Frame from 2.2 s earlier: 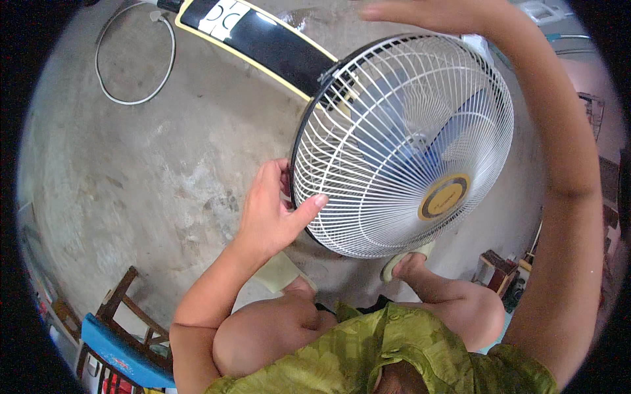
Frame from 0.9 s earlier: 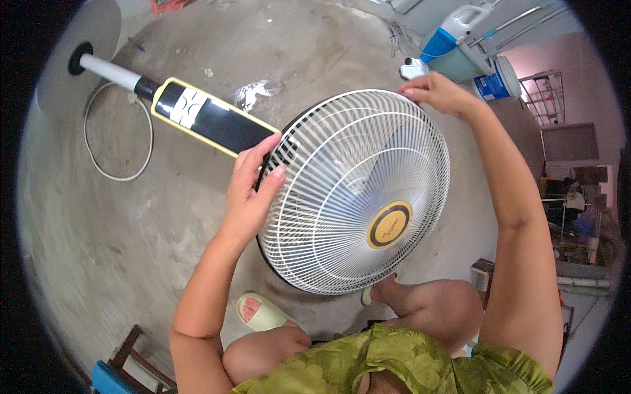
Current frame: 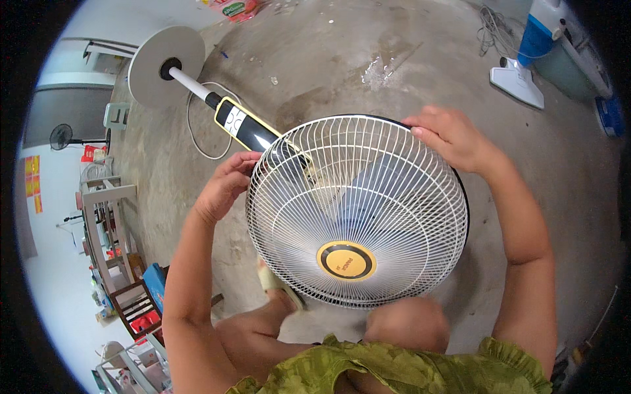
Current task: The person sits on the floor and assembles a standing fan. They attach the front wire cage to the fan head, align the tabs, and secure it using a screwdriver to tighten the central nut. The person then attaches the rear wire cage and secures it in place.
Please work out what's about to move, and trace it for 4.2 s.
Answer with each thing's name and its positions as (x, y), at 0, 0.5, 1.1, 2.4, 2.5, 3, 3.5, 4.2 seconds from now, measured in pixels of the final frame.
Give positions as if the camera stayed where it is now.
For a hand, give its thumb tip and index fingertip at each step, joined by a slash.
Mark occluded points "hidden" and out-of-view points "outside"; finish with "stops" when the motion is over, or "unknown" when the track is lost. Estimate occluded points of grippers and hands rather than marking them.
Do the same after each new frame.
standing fan with white wire cage: (337, 197) (324, 195) (306, 198) (285, 195) (285, 196) (291, 196) (293, 187) (302, 182)
left hand: (247, 177)/(261, 157) (274, 148)/(285, 139) (264, 160)/(274, 156) (289, 165)/(304, 162) (291, 161)/(305, 159) (301, 149)/(307, 155) (307, 139)/(310, 147) (306, 137)/(311, 144)
right hand: (418, 132)/(409, 123) (426, 121)/(422, 119) (342, 110)/(347, 111) (270, 213)/(267, 204) (272, 212)/(269, 204) (274, 200)/(267, 183) (271, 195)/(266, 176) (290, 152)/(294, 150)

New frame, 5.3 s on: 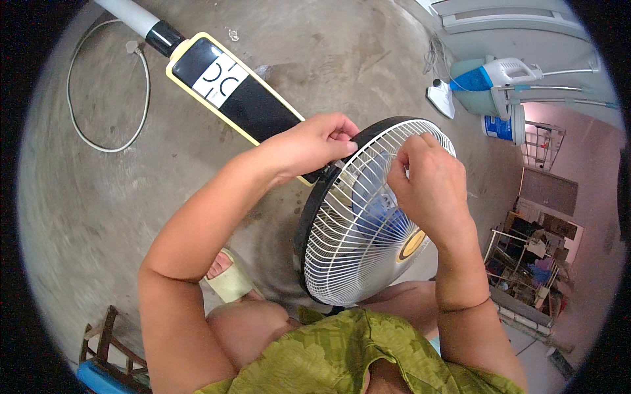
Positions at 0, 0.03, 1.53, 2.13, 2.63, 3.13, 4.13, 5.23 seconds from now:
standing fan with white wire cage: (350, 197) (350, 197) (360, 201) (388, 196) (385, 190) (385, 189) (373, 193) (406, 196)
screwdriver with purple handle: hidden hidden (456, 199) (499, 144) (474, 149) (484, 157) (468, 177) (467, 154)
left hand: (355, 147)/(359, 142) (353, 150)/(360, 142) (326, 160)/(359, 141) (320, 168)/(363, 153) (314, 165)/(348, 149) (310, 171)/(347, 152) (300, 167)/(332, 143) (392, 184)/(399, 128)
right hand: (400, 163)/(410, 162) (401, 162)/(411, 161) (391, 182)/(397, 173) (514, 134)/(512, 124) (484, 146)/(483, 135) (499, 153)/(494, 150) (462, 191)/(472, 185) (463, 153)/(467, 149)

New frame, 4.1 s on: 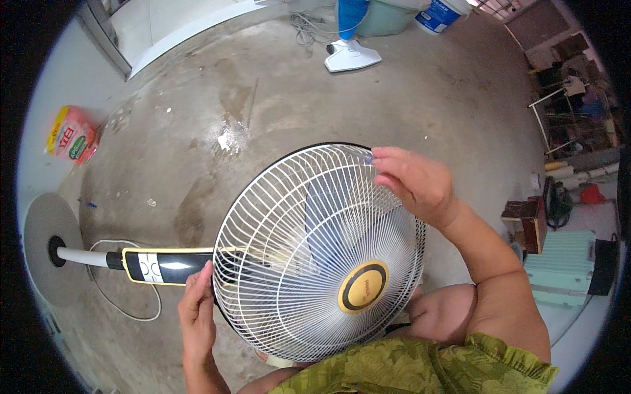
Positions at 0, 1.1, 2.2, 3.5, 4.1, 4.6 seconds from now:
standing fan with white wire cage: (296, 254) (289, 262) (306, 252) (299, 245) (302, 245) (281, 253)
screwdriver with purple handle: (371, 159) (348, 131) (406, 144) (389, 139) (378, 180) (383, 120)
left hand: (209, 292)/(210, 265) (252, 274)/(234, 210) (214, 235)/(222, 211) (215, 241)/(222, 220) (216, 236)/(222, 219) (219, 232)/(230, 220)
right hand: (382, 179)/(383, 164) (341, 137)/(341, 126) (401, 151)/(412, 128) (369, 149)/(374, 136) (362, 171)/(365, 165) (373, 121)/(375, 114)

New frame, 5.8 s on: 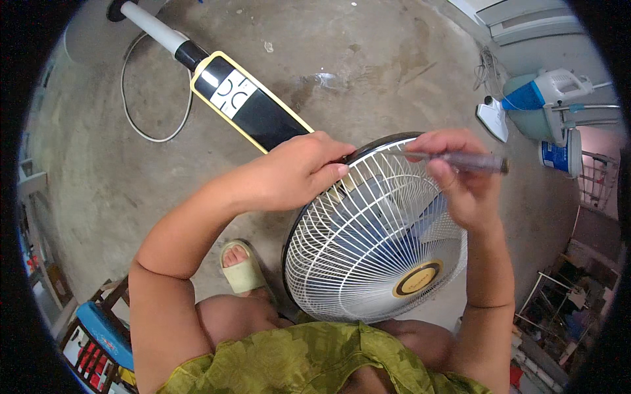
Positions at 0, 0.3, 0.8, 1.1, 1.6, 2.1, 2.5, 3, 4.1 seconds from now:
standing fan with white wire cage: (350, 215) (357, 217) (358, 224) (369, 217) (374, 220) (387, 216) (382, 212) (387, 219) (416, 219)
screwdriver with purple handle: (452, 160) (424, 188) (379, 229) (432, 173) (490, 123) (492, 163) (475, 154) (480, 152) (483, 177)
left hand: (346, 172)/(357, 151) (343, 173)/(345, 157) (343, 172)/(348, 153) (341, 172)/(349, 154) (338, 174)/(346, 156) (392, 131)/(385, 123) (397, 133)/(388, 130) (416, 173)/(393, 136) (403, 165)/(385, 128)
right hand: (427, 165)/(425, 147) (393, 195)/(398, 172) (371, 204)/(379, 187) (403, 167)/(416, 159) (470, 127)/(478, 126) (470, 159)/(475, 151) (461, 152)/(467, 142) (466, 156)/(468, 150) (473, 175)/(472, 165)

